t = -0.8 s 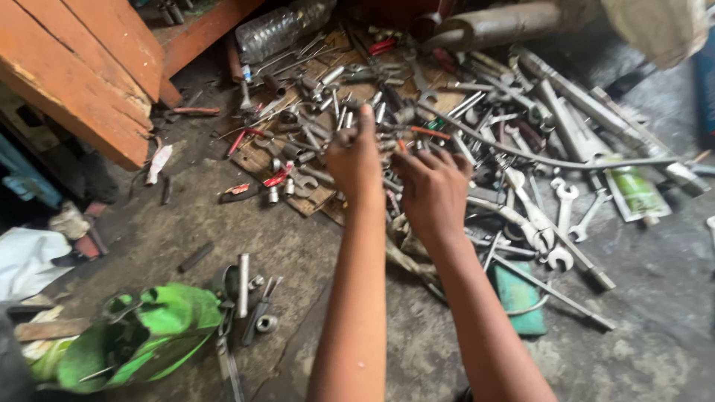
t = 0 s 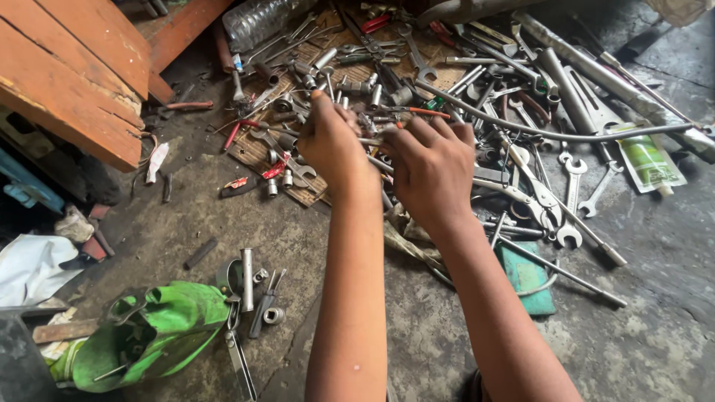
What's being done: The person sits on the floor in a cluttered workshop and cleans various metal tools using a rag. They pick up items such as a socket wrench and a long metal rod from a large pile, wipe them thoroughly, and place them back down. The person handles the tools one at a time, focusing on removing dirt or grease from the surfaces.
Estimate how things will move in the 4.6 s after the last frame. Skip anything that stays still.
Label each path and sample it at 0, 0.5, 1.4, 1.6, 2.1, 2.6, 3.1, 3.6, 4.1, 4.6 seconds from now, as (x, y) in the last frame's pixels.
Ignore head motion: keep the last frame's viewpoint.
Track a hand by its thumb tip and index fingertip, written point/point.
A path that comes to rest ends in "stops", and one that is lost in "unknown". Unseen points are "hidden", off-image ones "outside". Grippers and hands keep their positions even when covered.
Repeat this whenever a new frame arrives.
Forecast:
small metal T-handle socket wrench: (372, 142) (372, 134) (382, 158) (383, 157) (388, 167) (392, 155) (422, 169) (367, 147) (395, 144) (406, 147)
left hand: (323, 88)/(344, 115) (335, 68)/(359, 92) (362, 90)/(379, 107) (342, 98)/(362, 111) (394, 87)/(403, 122) (346, 87)/(370, 102) (426, 85)/(442, 117) (319, 91)/(344, 100) (379, 88)/(385, 123) (399, 87)/(404, 122)
right hand: (395, 141)/(397, 142) (394, 143)/(393, 150) (385, 162)/(382, 165) (388, 164)/(394, 161) (396, 160)/(393, 177) (399, 155)/(404, 162) (431, 166)/(426, 174) (394, 147)/(380, 148) (402, 154)/(400, 148) (411, 147)/(404, 168)

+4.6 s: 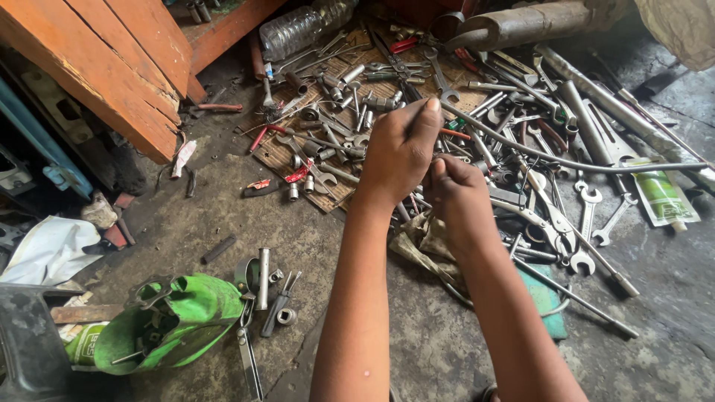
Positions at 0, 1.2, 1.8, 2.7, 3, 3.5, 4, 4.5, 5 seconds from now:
small metal T-handle socket wrench: (432, 160) (446, 151) (454, 147) (415, 152) (436, 143) (435, 168) (406, 155) (407, 165) (416, 187)
left hand: (435, 101)/(434, 135) (450, 95)/(443, 124) (480, 101)/(490, 118) (405, 103)/(418, 128) (432, 100)/(443, 130) (456, 111)/(462, 145) (388, 118)/(397, 132) (418, 106)/(420, 142) (394, 134)/(410, 151)
right hand: (435, 161)/(427, 180) (444, 161)/(449, 176) (465, 153)/(454, 180) (419, 162)/(418, 157) (432, 158)/(441, 170) (433, 176)/(433, 185) (405, 178)/(408, 167) (417, 171)/(411, 189) (433, 205)/(437, 201)

